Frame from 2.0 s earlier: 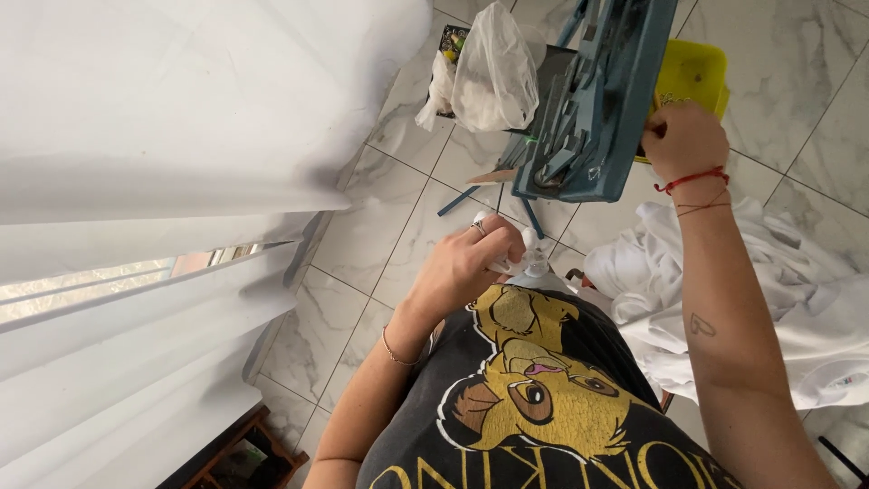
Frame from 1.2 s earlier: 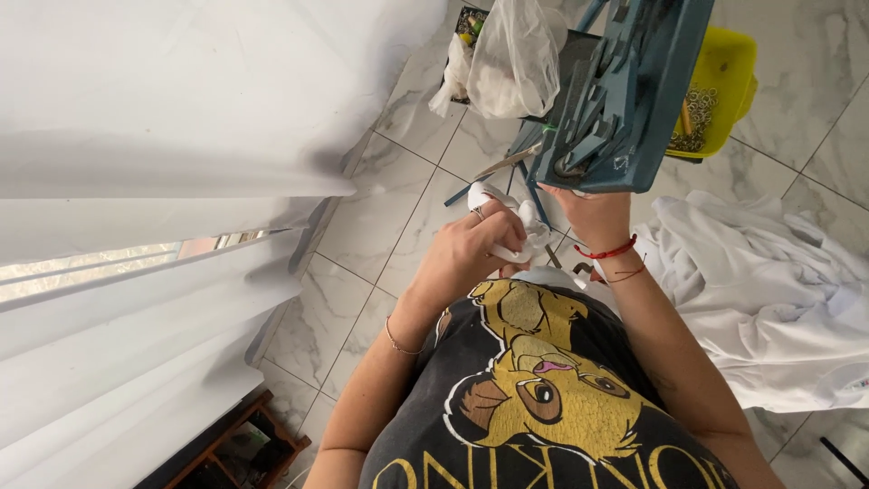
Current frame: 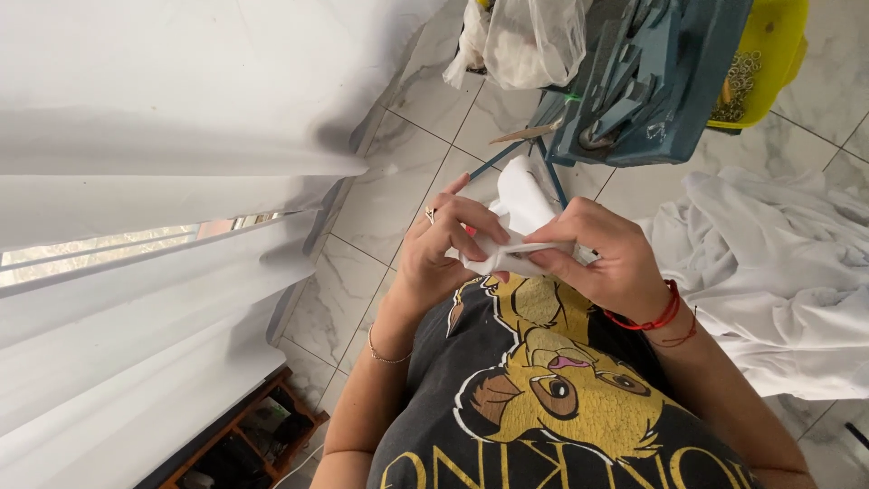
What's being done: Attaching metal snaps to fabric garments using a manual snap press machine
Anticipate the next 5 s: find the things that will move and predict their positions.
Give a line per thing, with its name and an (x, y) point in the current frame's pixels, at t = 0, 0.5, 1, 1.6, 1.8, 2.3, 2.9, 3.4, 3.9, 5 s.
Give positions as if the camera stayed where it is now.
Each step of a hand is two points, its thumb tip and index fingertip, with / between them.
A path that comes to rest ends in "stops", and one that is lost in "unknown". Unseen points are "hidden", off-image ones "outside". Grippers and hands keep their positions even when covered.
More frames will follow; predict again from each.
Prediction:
small white garment with orange tiger print: (523, 224) (529, 237) (518, 235) (557, 206) (559, 206) (560, 193) (556, 171) (553, 179) (557, 207) (619, 189)
left hand: (514, 272)/(485, 261) (516, 264)/(485, 261) (517, 281)/(513, 228) (556, 223)/(554, 196) (543, 207)/(541, 199) (553, 154)/(544, 157) (552, 146)/(547, 151) (552, 149)/(546, 152) (535, 221)/(542, 189) (553, 204)/(593, 203)
right hand: (531, 255)/(528, 233) (528, 256)/(523, 235) (536, 241)/(532, 226) (561, 206)/(562, 198) (564, 202)/(568, 195) (570, 141)/(575, 151) (560, 129)/(564, 141) (572, 151)/(576, 163) (558, 191)/(567, 182) (595, 222)/(580, 223)

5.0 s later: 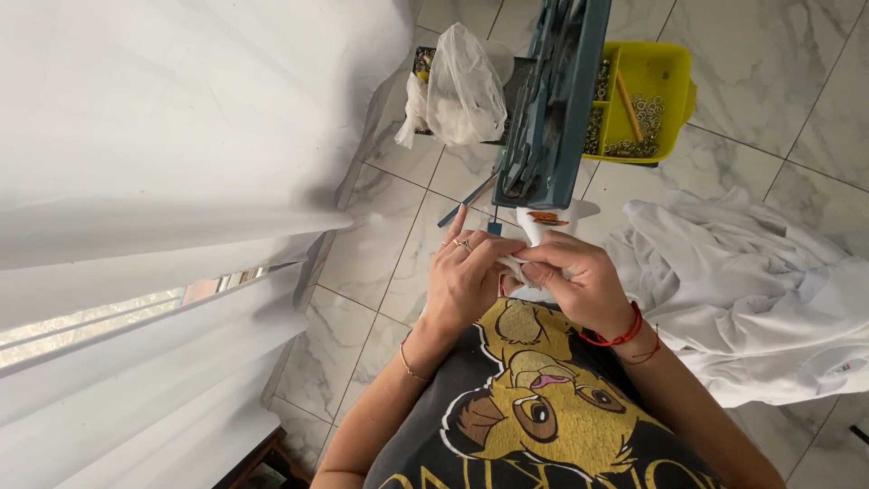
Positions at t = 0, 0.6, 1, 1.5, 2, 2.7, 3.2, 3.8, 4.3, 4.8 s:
small white garment with orange tiger print: (540, 231) (484, 229) (486, 246) (484, 228) (487, 249) (496, 232) (478, 260) (469, 237) (450, 241) (435, 264)
left hand: (491, 247)/(522, 244) (498, 249)/(508, 248) (487, 255)/(490, 244) (491, 254)/(493, 244) (486, 253)/(488, 243) (470, 244)/(485, 247) (477, 254)/(481, 250) (460, 252)/(461, 243) (425, 245)/(427, 233) (390, 249)/(367, 240)
right hand: (523, 261)/(511, 263) (599, 51)/(618, 67) (574, 100)/(589, 108) (523, 212)/(519, 202) (525, 204)/(519, 189) (595, 136)/(620, 134) (614, 120)/(625, 128) (523, 177)/(529, 183) (485, 287)/(495, 249) (520, 271)/(513, 244)

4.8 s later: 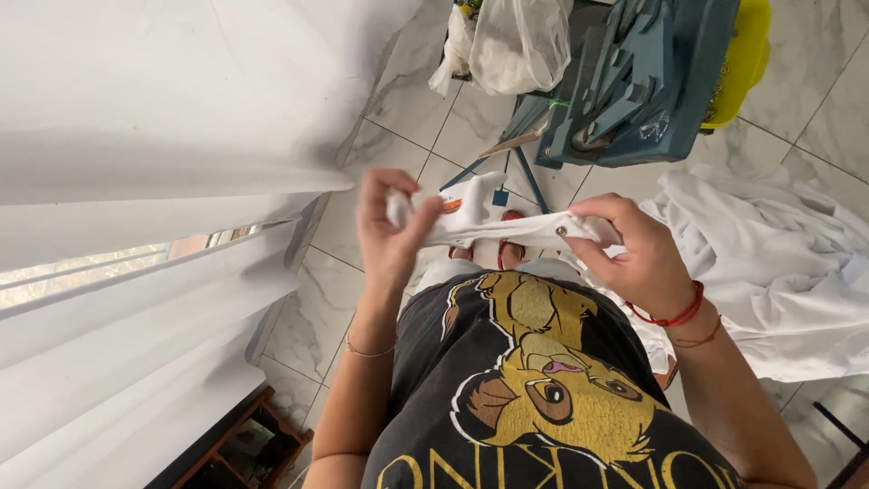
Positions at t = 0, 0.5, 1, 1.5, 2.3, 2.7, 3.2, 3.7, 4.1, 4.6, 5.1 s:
small white garment with orange tiger print: (486, 220) (573, 257) (559, 250) (548, 234) (569, 255) (572, 252) (597, 257) (599, 251) (571, 234) (554, 186) (539, 170)
left hand: (441, 200)/(412, 188) (546, 258)/(544, 247) (550, 251)/(559, 236) (553, 253)/(567, 240) (567, 248)/(550, 235) (553, 245)/(549, 250) (582, 252)/(584, 244) (583, 242)/(578, 233) (567, 226)/(565, 218) (544, 162)/(541, 162) (547, 148)/(543, 152)
right hand: (574, 234)/(573, 204) (622, 234)/(598, 228) (590, 273)/(576, 238) (583, 246)/(581, 230) (636, 237)/(613, 258) (663, 256)/(638, 248) (640, 236)/(632, 237) (648, 220)/(629, 203) (591, 225)/(587, 213) (554, 149)/(565, 153) (555, 132)/(558, 150)

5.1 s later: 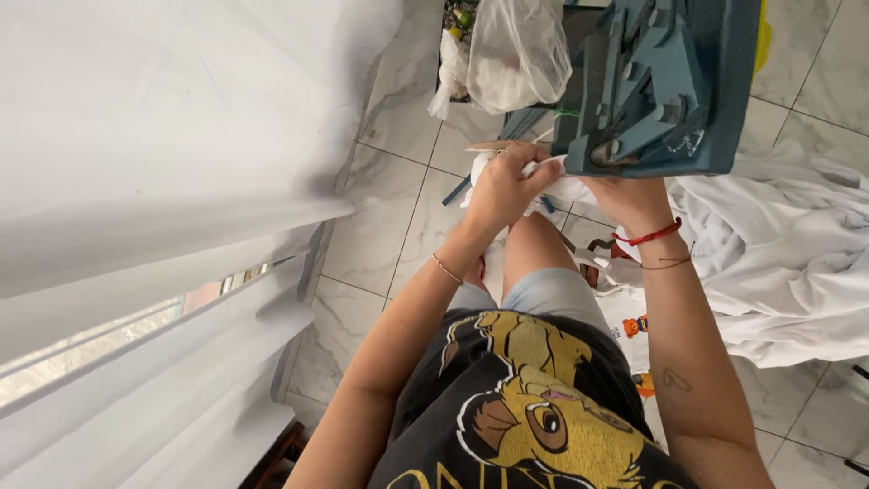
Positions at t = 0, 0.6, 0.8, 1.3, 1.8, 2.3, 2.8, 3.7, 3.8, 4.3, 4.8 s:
small white garment with orange tiger print: (554, 185) (562, 187) (566, 185) (584, 226) (641, 237) (625, 252) (615, 233) (599, 240) stops
left hand: (558, 162)/(554, 165) (554, 168)/(549, 170) (553, 168)/(548, 169) (574, 209)/(576, 197) (626, 240)/(629, 226) (638, 245)/(626, 232) (614, 238)/(603, 234) (599, 254)/(588, 244) (593, 252)/(585, 244) (590, 253)/(580, 244) (589, 248)/(576, 247)
right hand: (566, 147)/(571, 163) (588, 174)/(591, 171) (565, 164)/(571, 155) (624, 231)/(591, 208) (637, 227)/(647, 202) (624, 230)/(633, 229) (662, 17)/(676, 26) outside (667, 1)/(674, 6) (579, 174)/(561, 160) (683, 80)/(693, 76)

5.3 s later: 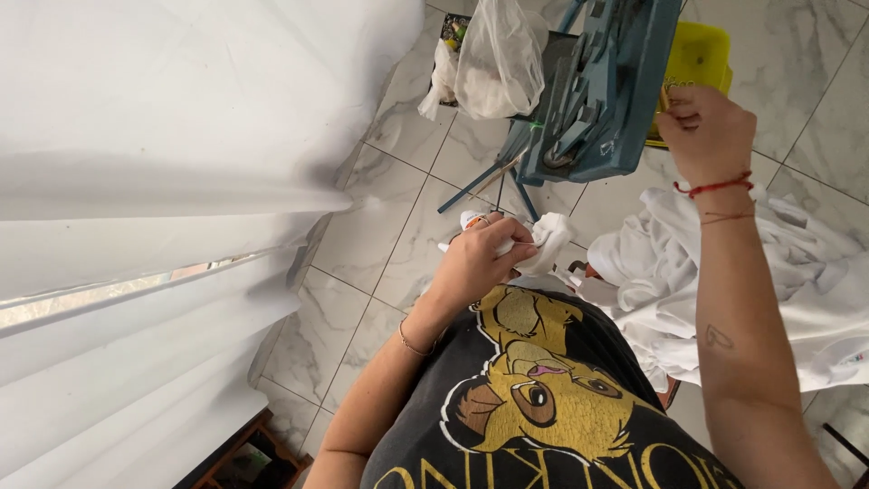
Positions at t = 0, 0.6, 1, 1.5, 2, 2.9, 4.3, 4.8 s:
small white garment with orange tiger print: (538, 242) (536, 242) (536, 240) (511, 293) (517, 303) (511, 301) (510, 294) (466, 290)
left hand: (532, 247)/(524, 247) (530, 248)/(523, 242) (525, 244)/(520, 237) (438, 333)/(456, 336) (494, 337)/(483, 326) (480, 309)/(448, 330) (483, 323)/(485, 315) (439, 335)/(428, 299)
right hand: (663, 111)/(663, 103) (526, 175)/(552, 148) (548, 243)/(539, 199) (633, 334)/(610, 333) (550, 363)/(553, 352) (550, 332)/(558, 334) (559, 366)/(554, 361) (491, 324)/(487, 319)

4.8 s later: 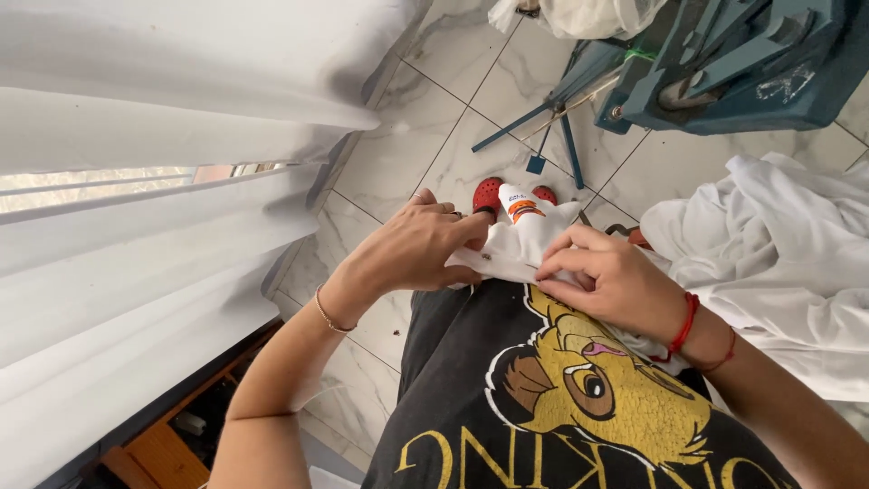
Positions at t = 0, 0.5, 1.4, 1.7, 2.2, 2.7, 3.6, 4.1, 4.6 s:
small white garment with orange tiger print: (519, 242) (512, 244) (515, 253) (534, 241) (550, 237) (542, 234) (579, 250) (613, 161) (615, 139)
left hand: (481, 287)/(474, 246) (437, 276)/(442, 277) (453, 351)/(487, 328) (535, 281)/(524, 264) (528, 268)/(523, 265) (527, 279)/(517, 275) (556, 211)/(555, 203) (608, 130)/(602, 128) (611, 104)/(604, 101)
right hand: (542, 284)/(538, 277) (540, 281)/(536, 282) (543, 284)/(545, 273) (551, 283)/(543, 262) (556, 284)/(550, 279) (555, 284)/(548, 271) (587, 212)/(577, 211) (633, 127)/(633, 130) (637, 101)/(642, 104)

